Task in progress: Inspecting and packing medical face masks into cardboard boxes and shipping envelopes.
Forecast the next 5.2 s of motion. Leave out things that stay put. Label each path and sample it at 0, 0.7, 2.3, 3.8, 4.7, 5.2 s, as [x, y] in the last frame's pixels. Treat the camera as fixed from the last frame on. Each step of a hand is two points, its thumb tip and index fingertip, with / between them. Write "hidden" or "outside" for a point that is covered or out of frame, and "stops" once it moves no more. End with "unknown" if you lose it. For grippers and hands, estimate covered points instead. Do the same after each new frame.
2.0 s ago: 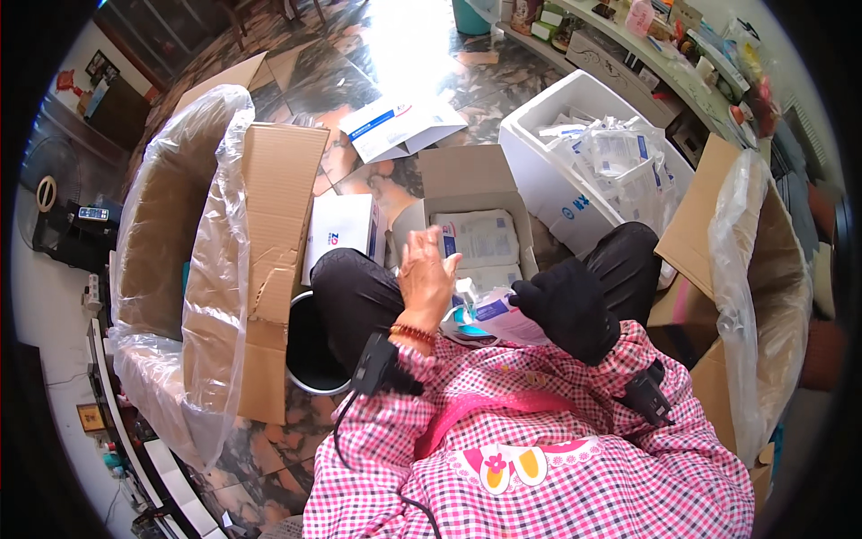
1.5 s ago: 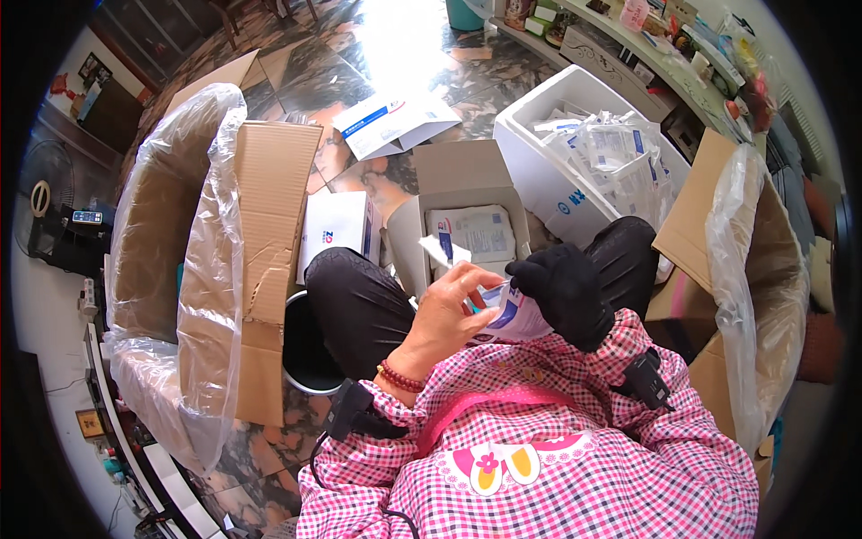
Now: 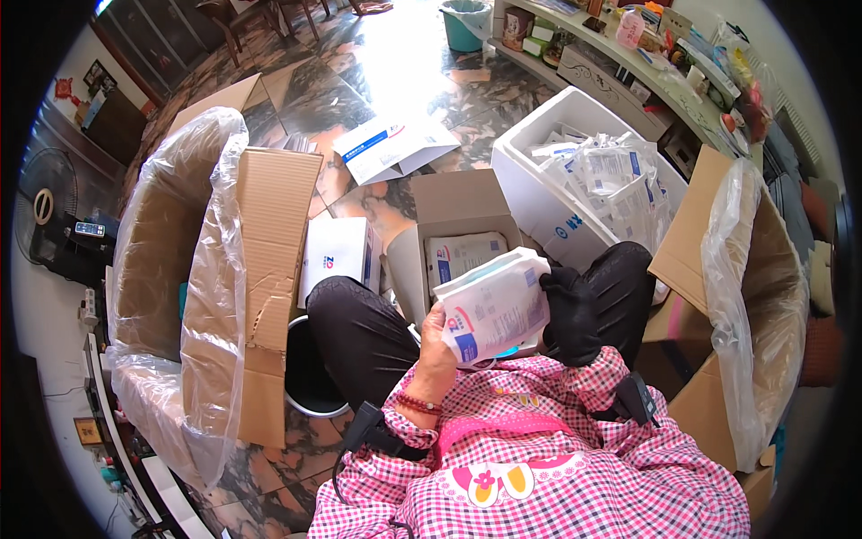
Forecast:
white printed plastic mask wrapper: [493, 306] [507, 264] [548, 280] [606, 167] stops
clear and white plastic mask wrapper: hidden hidden hidden [470, 259] [509, 260] [484, 271]
left hand: [449, 304]/[466, 289] [470, 316]/[454, 298] [466, 276]/[468, 269] [457, 267]/[453, 263] [451, 247]/[453, 256] [468, 267]/[461, 265]
right hand: [544, 288]/[542, 275] [553, 264]/[546, 248] [592, 226]/[583, 220] [471, 270]/[468, 242] [471, 293]/[472, 288] [509, 269]/[505, 257]

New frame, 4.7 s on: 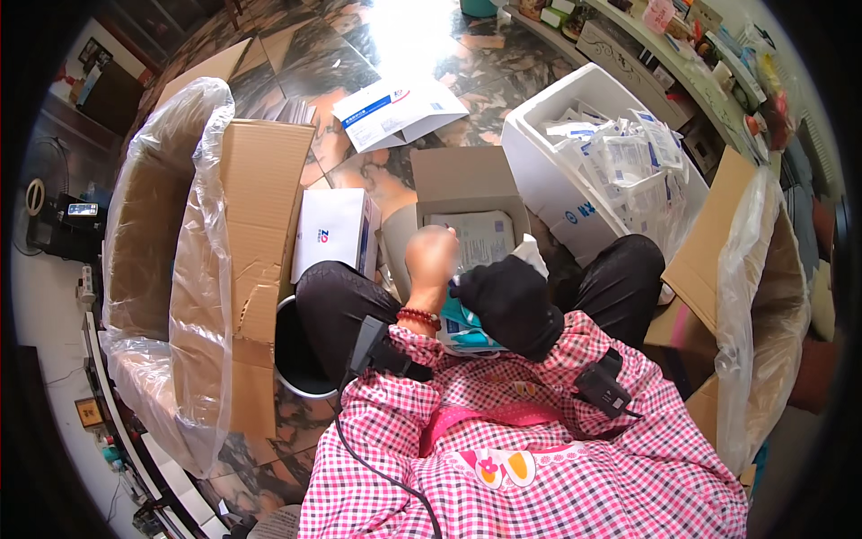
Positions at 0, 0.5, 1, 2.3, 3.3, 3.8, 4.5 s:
clear and white plastic mask wrapper: [519, 259] [489, 269] [490, 295] [615, 149] [613, 161] stops
stack of teal face masks with white straps: [465, 321] [465, 321] [496, 325] [478, 287] [467, 302] [442, 279] [415, 292]
left hand: [455, 230]/[456, 239] [472, 257]/[465, 254] [481, 297]/[486, 288] [412, 254]/[404, 270] [452, 310]/[445, 274] [406, 273]/[410, 260] [374, 279]/[391, 258]
right hand: [474, 289]/[476, 283] [517, 263]/[513, 250] [505, 274]/[502, 264] [597, 203]/[609, 175] [519, 263]/[518, 252] [490, 263]/[479, 247] [486, 279]/[494, 265]

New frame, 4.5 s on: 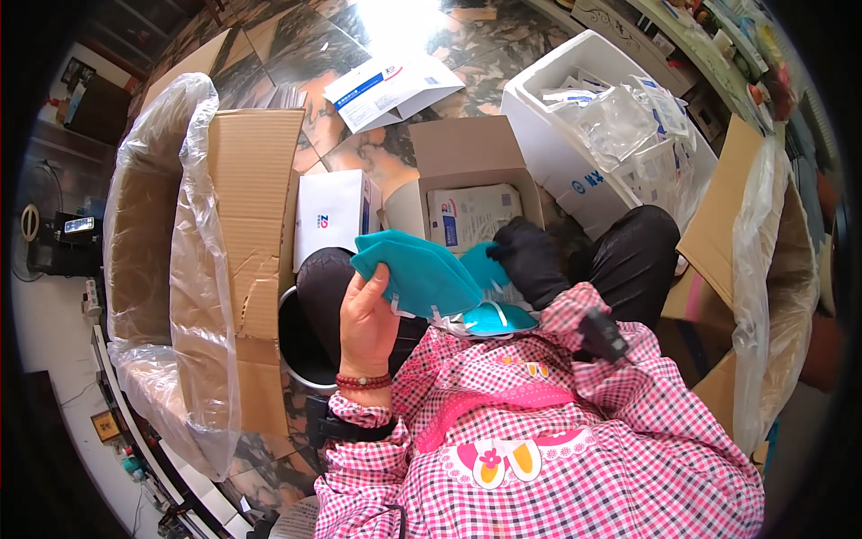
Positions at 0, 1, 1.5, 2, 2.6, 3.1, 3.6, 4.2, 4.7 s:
stack of teal face masks with white straps: [420, 275] [398, 283] [514, 292] [482, 289] [516, 361] [536, 287] [615, 236] [662, 219] [611, 336]
left hand: [375, 264]/[392, 240] [326, 270]/[349, 245] [499, 291]/[497, 261] [489, 257]/[470, 263] [486, 306]/[489, 306] [513, 318]/[510, 301] [443, 285]/[439, 282] [453, 301]/[445, 296] [445, 292]/[449, 281]
right hand: [494, 255]/[501, 239] [533, 256]/[536, 244] [519, 228]/[505, 213] [483, 307]/[499, 271] [507, 359]/[517, 326] [537, 297]/[537, 254] [617, 231]/[609, 198] [669, 196]/[659, 173] [616, 336]/[617, 303]

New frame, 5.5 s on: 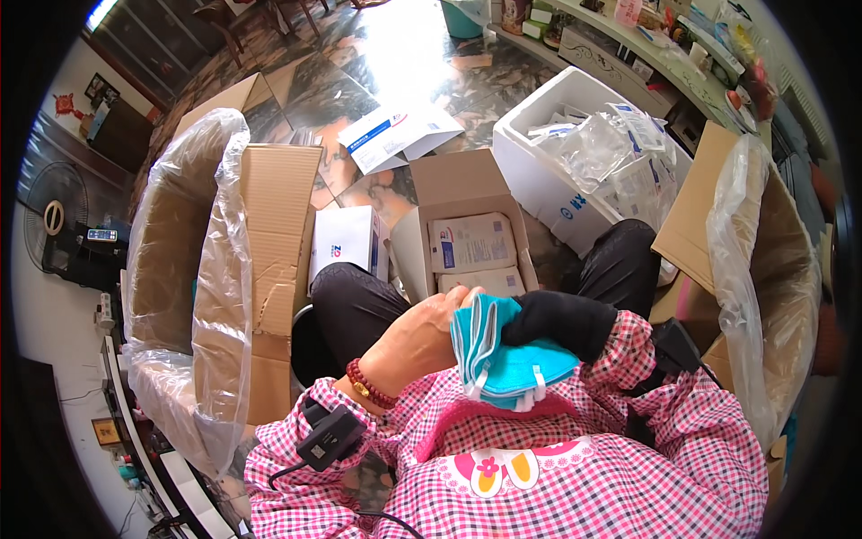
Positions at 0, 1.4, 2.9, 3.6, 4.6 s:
stack of teal face masks with white straps: [509, 353] [542, 411] [582, 264] [531, 349] [560, 242]
left hand: [475, 331]/[479, 309] [504, 441]/[507, 429] [323, 364]/[324, 354] [520, 346]/[523, 302] [325, 366]/[333, 369]
right hand: [497, 342]/[488, 333] [536, 402]/[531, 393] [553, 290]/[556, 274] [536, 348]/[512, 318] [577, 229]/[574, 219]

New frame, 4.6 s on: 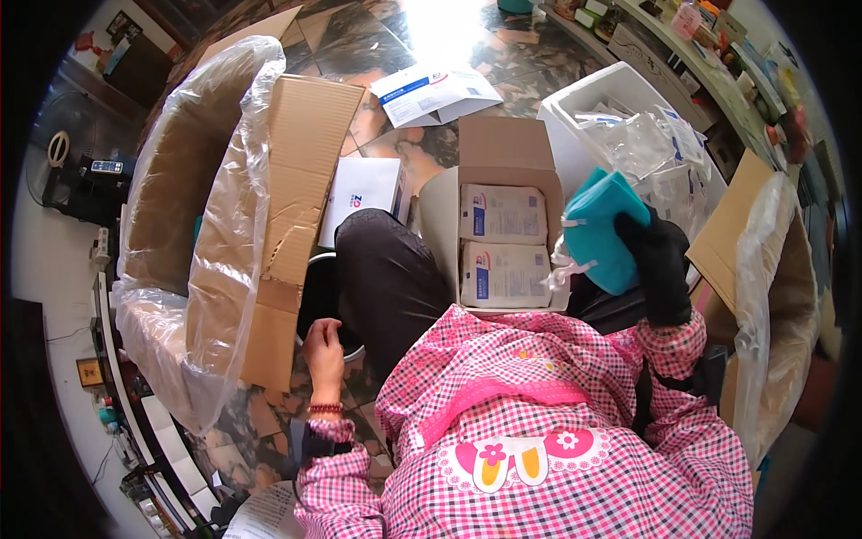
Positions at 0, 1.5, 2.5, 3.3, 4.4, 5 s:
stack of teal face masks with white straps: [605, 229] [588, 327] [582, 343] [528, 407] [616, 484] [548, 351]
left hand: [330, 322]/[338, 326] [466, 288]/[470, 285] [572, 343]/[572, 326] [539, 398]/[542, 352] [510, 476]/[498, 464] [548, 397]/[549, 344]
right hand: [626, 220]/[620, 209] [606, 316]/[581, 269] [620, 319]/[604, 254] [544, 404]/[534, 325] [608, 480]/[597, 461] [600, 321]/[561, 278]

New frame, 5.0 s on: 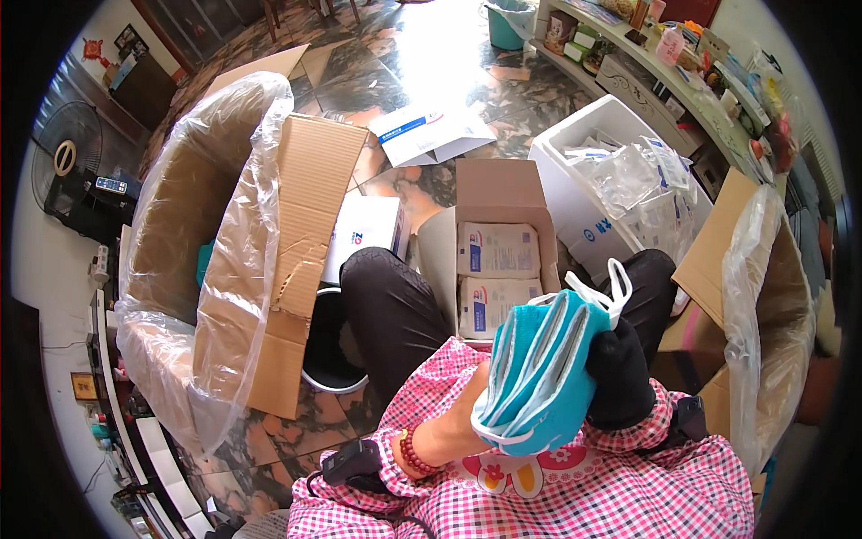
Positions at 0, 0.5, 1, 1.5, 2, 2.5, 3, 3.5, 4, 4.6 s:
stack of teal face masks with white straps: [541, 373] [589, 493] [664, 345] [537, 274] [533, 275] [542, 273] [485, 294] [505, 328] [508, 326] [515, 340]
left hand: [544, 416]/[542, 368] [511, 482]/[504, 470] [353, 370]/[362, 392] [312, 336]/[328, 329] [349, 330]/[356, 326] [537, 292]/[505, 277] [482, 289]/[474, 259] [503, 304]/[498, 288] [507, 273]/[493, 282] [517, 289]/[503, 300]
right hand: [587, 342]/[551, 308] [572, 464]/[550, 451] [653, 311]/[632, 308] [565, 269]/[553, 263] [565, 264]/[540, 258] [576, 265]/[541, 257] [550, 296]/[550, 277] [523, 301]/[515, 280] [529, 295]/[532, 290] [544, 326]/[540, 319]

